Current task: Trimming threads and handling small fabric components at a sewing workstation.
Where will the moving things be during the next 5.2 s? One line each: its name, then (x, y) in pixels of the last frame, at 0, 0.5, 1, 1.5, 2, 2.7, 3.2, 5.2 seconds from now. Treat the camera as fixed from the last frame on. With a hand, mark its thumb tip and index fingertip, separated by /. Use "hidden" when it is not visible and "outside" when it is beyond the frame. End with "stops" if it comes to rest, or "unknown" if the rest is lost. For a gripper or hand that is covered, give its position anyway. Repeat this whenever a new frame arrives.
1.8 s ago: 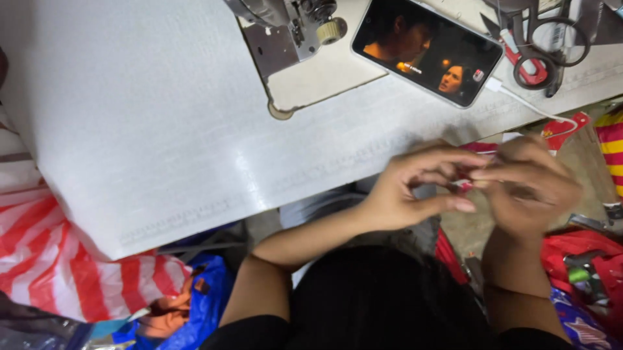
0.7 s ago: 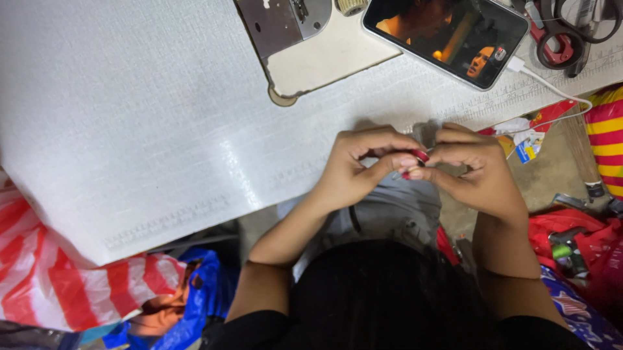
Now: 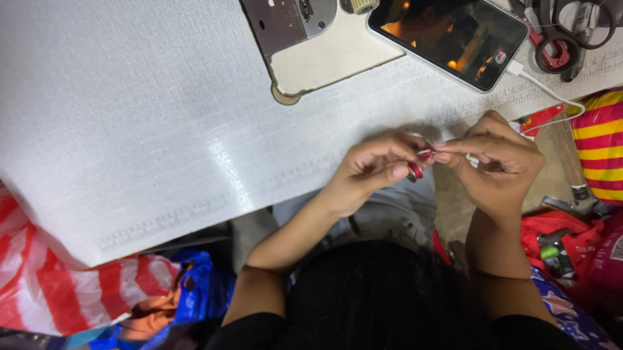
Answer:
metal bobbin with red thread: (414, 172) (407, 167) (400, 212) (356, 138) (399, 167) (419, 161) (431, 146) hidden
thin metal hook tool: (432, 151) (449, 159) (425, 162) (559, 103) (409, 179) (436, 162) (463, 145) hidden
tangled clump of red thread: (425, 154) (421, 160) (416, 189) hidden hidden hidden hidden hidden
left hand: (409, 169)/(418, 164) (403, 166)/(411, 158) (398, 213)/(399, 205) (351, 142)/(355, 130) (394, 174)/(399, 156) (420, 172)/(418, 155) (436, 161)/(422, 142) outside
right hand: (434, 153)/(443, 141) (434, 163)/(440, 149) (433, 161)/(435, 159) (537, 95)/(541, 99) (414, 179)/(412, 169) (434, 159)/(435, 153) (442, 142)/(445, 141) unknown

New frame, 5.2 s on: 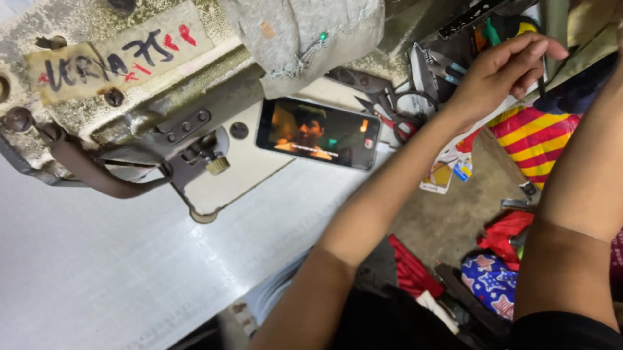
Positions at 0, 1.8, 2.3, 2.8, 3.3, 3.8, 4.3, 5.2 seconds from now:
metal bobbin with red thread: hidden hidden hidden (408, 194) (301, 254) (278, 241) hidden hidden
thin metal hook tool: hidden hidden hidden hidden (338, 255) (343, 239) (342, 223) hidden
left hand: (541, 49)/(564, 59) (512, 38)/(523, 52) (541, 57)/(544, 41) (413, 212)/(405, 177) (305, 256)/(307, 249) (281, 245)/(284, 236) (272, 238)/(281, 230) (297, 239)/(302, 241)

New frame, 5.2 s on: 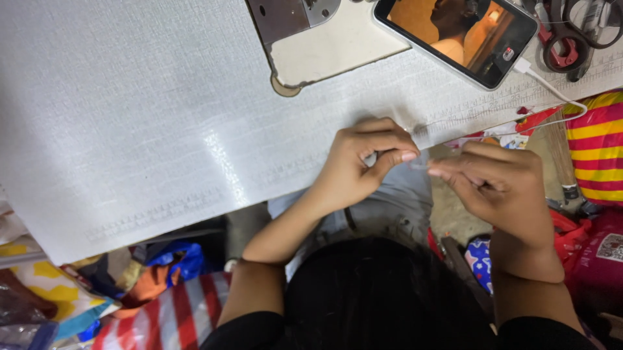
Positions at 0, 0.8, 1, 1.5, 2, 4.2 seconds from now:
thin metal hook tool: hidden (468, 163) (468, 162) (453, 205) (536, 19) hidden
left hand: (416, 152)/(420, 156) (421, 176)/(432, 152) (423, 179)/(434, 164) (413, 205)/(431, 204) (368, 210)/(383, 181) (380, 133)/(371, 112)
right hand: (430, 176)/(429, 165) (442, 169)/(442, 163) (442, 168)/(440, 163) (448, 207)/(440, 210) (546, 26)/(555, 34) (622, 172)/(554, 152)

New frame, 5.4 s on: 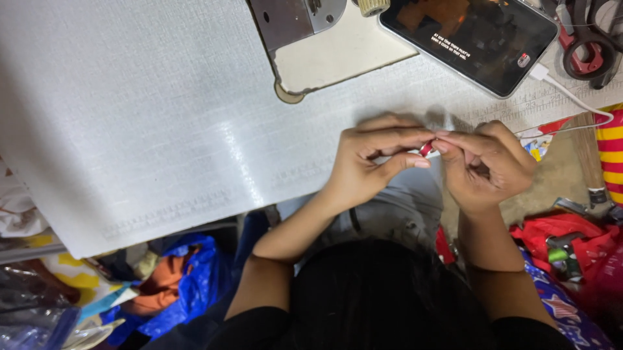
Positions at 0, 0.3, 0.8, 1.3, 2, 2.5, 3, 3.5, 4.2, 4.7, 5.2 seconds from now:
metal bobbin with red thread: (426, 148) (425, 164) (423, 171) (435, 174) (432, 177) (410, 154) (397, 152) (393, 153) (417, 166) (401, 154) (402, 150)
left hand: (428, 164)/(432, 134) (428, 184)/(426, 154) (421, 185)/(424, 153) (431, 187)/(439, 160) (428, 191)/(428, 165) (409, 169)/(405, 137) (395, 163)/(393, 137) (394, 165)/(388, 139) (418, 181)/(411, 152) (404, 168)/(394, 142) (404, 164)/(394, 138)
right hand: (438, 136)/(446, 128) (438, 134)/(439, 129) (449, 173)/(429, 185) (439, 185)/(424, 200) (473, 145)/(469, 146) (434, 144)/(421, 139) (403, 169)/(399, 173) (391, 169)/(392, 169) (432, 120)/(423, 127) (400, 146)/(415, 160) (419, 135)/(413, 142)

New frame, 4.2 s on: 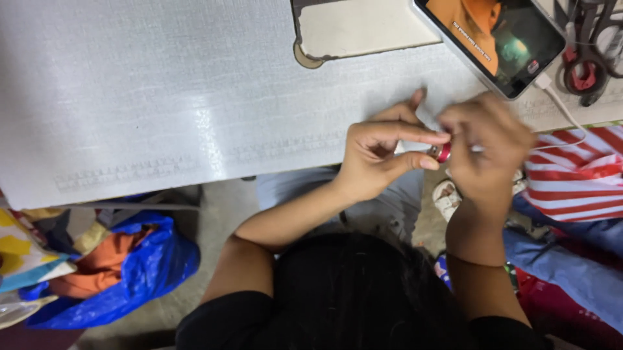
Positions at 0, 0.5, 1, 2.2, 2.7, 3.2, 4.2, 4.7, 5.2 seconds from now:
metal bobbin with red thread: (440, 152) (425, 138) (427, 133) (425, 130) (433, 142) (371, 96) (352, 118) (359, 113) hidden
tangled clump of red thread: hidden hidden hidden hidden hidden (397, 104) (440, 130) (428, 97) (432, 108)
left hand: (437, 167)/(438, 136) (424, 153)/(421, 124) (426, 149)/(423, 120) (424, 142)/(422, 116) (433, 155)/(434, 126) (360, 97)/(376, 83) (359, 128)/(354, 112) (371, 115)/(375, 115) (403, 128)/(418, 108)
right hand: (454, 112)/(441, 120) (419, 133)/(427, 151) (438, 126)/(429, 133) (436, 115)/(428, 128) (455, 125)/(447, 137) (434, 138)/(426, 140) (575, 133)/(558, 143) (467, 113)/(464, 108) (443, 103)/(434, 103)

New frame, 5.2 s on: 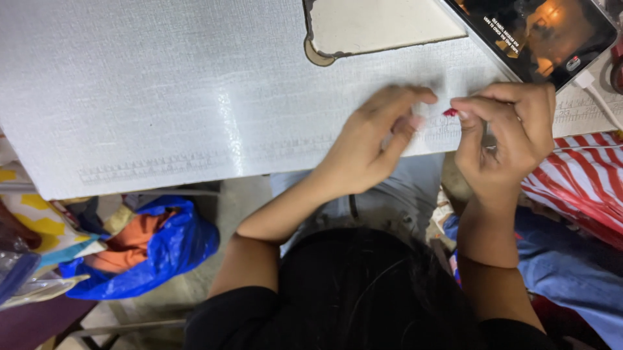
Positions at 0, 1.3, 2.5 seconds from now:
left hand: (419, 128)/(437, 105) (453, 142)/(456, 134) (381, 113)/(382, 114)
right hand: (466, 101)/(456, 99) (544, 205)/(551, 189) unknown

